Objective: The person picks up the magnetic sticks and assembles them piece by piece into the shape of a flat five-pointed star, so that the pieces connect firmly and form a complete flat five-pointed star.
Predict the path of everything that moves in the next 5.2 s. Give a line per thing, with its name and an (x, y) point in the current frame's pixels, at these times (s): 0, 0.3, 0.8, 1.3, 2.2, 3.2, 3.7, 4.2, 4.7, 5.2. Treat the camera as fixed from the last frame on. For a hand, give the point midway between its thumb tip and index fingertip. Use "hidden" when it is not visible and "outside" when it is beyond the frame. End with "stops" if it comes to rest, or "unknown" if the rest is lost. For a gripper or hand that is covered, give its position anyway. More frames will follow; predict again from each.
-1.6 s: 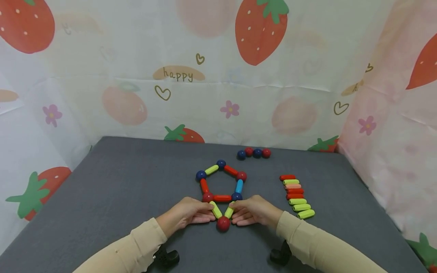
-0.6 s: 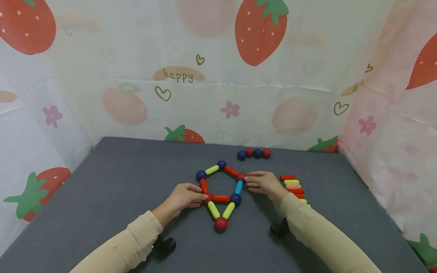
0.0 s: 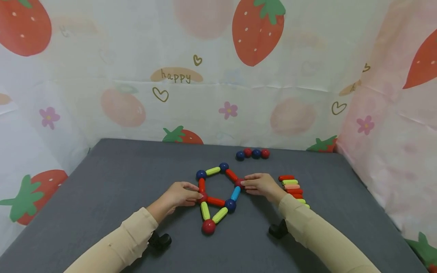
left hand: (200, 190) (200, 190) (201, 187) (200, 188) (199, 181) stops
right hand: (238, 178) (237, 178) (240, 183) (241, 185) (257, 156) (261, 148) (263, 149) (260, 149) (260, 153) (259, 157)

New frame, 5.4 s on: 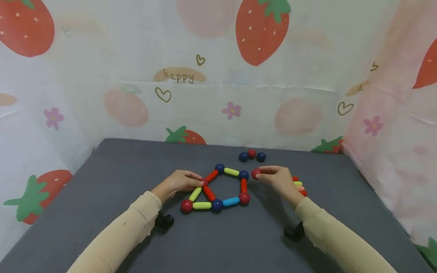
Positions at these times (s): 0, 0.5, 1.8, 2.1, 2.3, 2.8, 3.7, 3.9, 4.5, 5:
red magnetic ball: (256, 174) (235, 211) (233, 229) stops
red magnetic stick: (292, 179) (292, 179) (292, 179) (292, 179) (292, 179) (292, 179) (288, 179) (288, 176) (271, 188) (255, 212)
left hand: (202, 178) (200, 182) (196, 188) stops
right hand: (252, 169) (233, 203) (230, 221) (236, 209) (262, 177) (287, 168) (281, 174) (280, 172) (263, 183) (250, 204)

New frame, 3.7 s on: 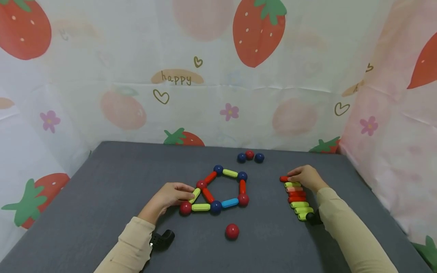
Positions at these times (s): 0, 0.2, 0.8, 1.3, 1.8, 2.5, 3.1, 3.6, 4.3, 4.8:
red magnetic ball: (232, 231) (232, 231) (232, 231) (232, 231) (232, 231) (232, 231) (232, 231) (234, 230) (242, 229) (244, 228)
red magnetic stick: (287, 179) (286, 177) (269, 189) (254, 213) (247, 214) (245, 213) stops
right hand: (280, 175) (279, 172) (261, 184) (248, 205) (243, 206) (241, 206) (233, 225) (231, 225) (238, 222) (241, 221)

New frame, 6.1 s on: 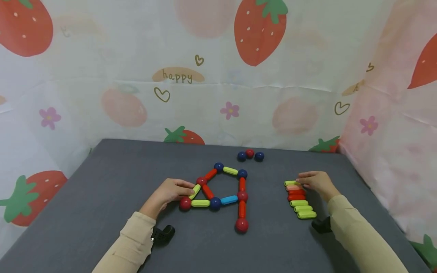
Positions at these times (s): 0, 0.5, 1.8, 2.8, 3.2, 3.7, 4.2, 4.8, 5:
red magnetic ball: (242, 225) (238, 224) (236, 223) (236, 224) (236, 224) (236, 224) (232, 227) stops
yellow-green magnetic stick: (292, 183) (291, 183) (248, 180) (227, 196) (220, 200) (215, 209) (217, 214) stops
left hand: (195, 185) (194, 182) (206, 176) (222, 192) (216, 198) (215, 206) (217, 210) stops
right hand: (289, 175) (286, 178) (248, 175) (228, 186) (239, 184) (238, 189) (236, 192) stops

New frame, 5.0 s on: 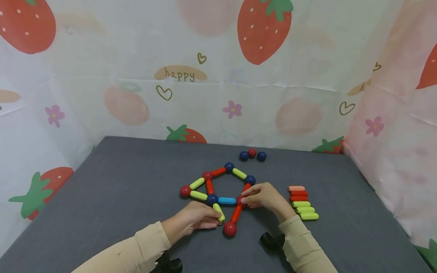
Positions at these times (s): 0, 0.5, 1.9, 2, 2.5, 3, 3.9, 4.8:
red magnetic ball: (229, 229) (230, 229) (226, 227) (226, 227) (219, 227) (201, 223) (196, 216) (194, 210)
red magnetic stick: (236, 214) (236, 214) (235, 213) (235, 213) (230, 214) (216, 216) (211, 211) (210, 208)
yellow-green magnetic stick: (218, 213) (219, 212) (219, 213) (219, 212) (214, 211) (203, 207) (201, 201) (201, 197)
left hand: (219, 209) (223, 218) (216, 209) (209, 203) (205, 196) (202, 191) (203, 186) (205, 184)
right hand: (237, 194) (237, 194) (242, 189) (247, 181) (249, 180) (252, 190) (292, 182) (287, 183)

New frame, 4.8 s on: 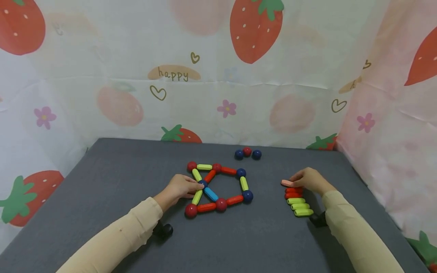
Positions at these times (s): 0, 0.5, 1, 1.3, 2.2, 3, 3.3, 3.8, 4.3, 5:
pink magnetic stick: (289, 184) (274, 179) (241, 209) (231, 214) (231, 214) (231, 214) (231, 214) (231, 214) (231, 214) (226, 213)
red magnetic stick: (294, 190) (294, 190) (294, 190) (294, 190) hidden (294, 190) (293, 190) (290, 186) (283, 183) (259, 209)
right hand: (282, 181) (269, 178) (239, 207) (230, 211) (263, 182) (286, 183) (285, 184) (282, 182) (275, 181) (252, 202)

